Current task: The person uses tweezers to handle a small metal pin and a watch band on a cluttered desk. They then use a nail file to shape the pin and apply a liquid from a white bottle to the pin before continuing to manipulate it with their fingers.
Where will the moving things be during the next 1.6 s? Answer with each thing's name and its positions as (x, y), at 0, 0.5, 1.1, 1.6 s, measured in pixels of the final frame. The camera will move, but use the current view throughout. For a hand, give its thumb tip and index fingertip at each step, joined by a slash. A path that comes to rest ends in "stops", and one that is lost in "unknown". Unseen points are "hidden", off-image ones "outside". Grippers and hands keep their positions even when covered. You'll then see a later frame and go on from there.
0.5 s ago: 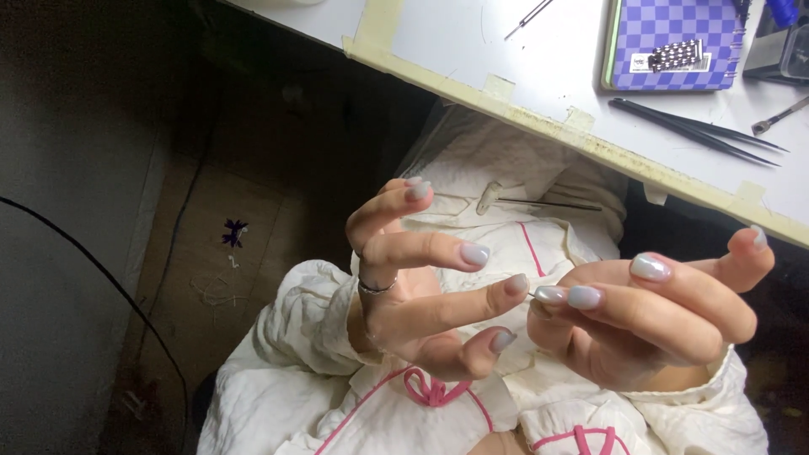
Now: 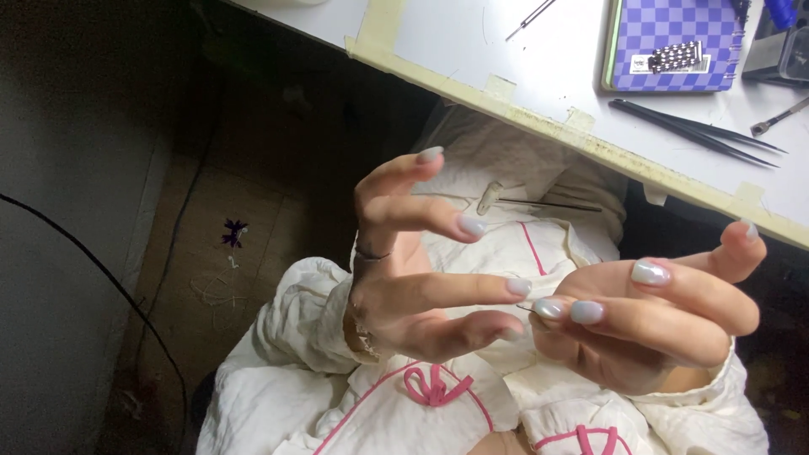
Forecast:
left hand: (505, 329)/(515, 290) (496, 316)/(509, 296) (512, 312)/(507, 318) (512, 359)/(510, 318)
right hand: (564, 307)/(561, 311) (553, 335)/(572, 328) (550, 315)/(542, 309) (564, 316)/(568, 322)

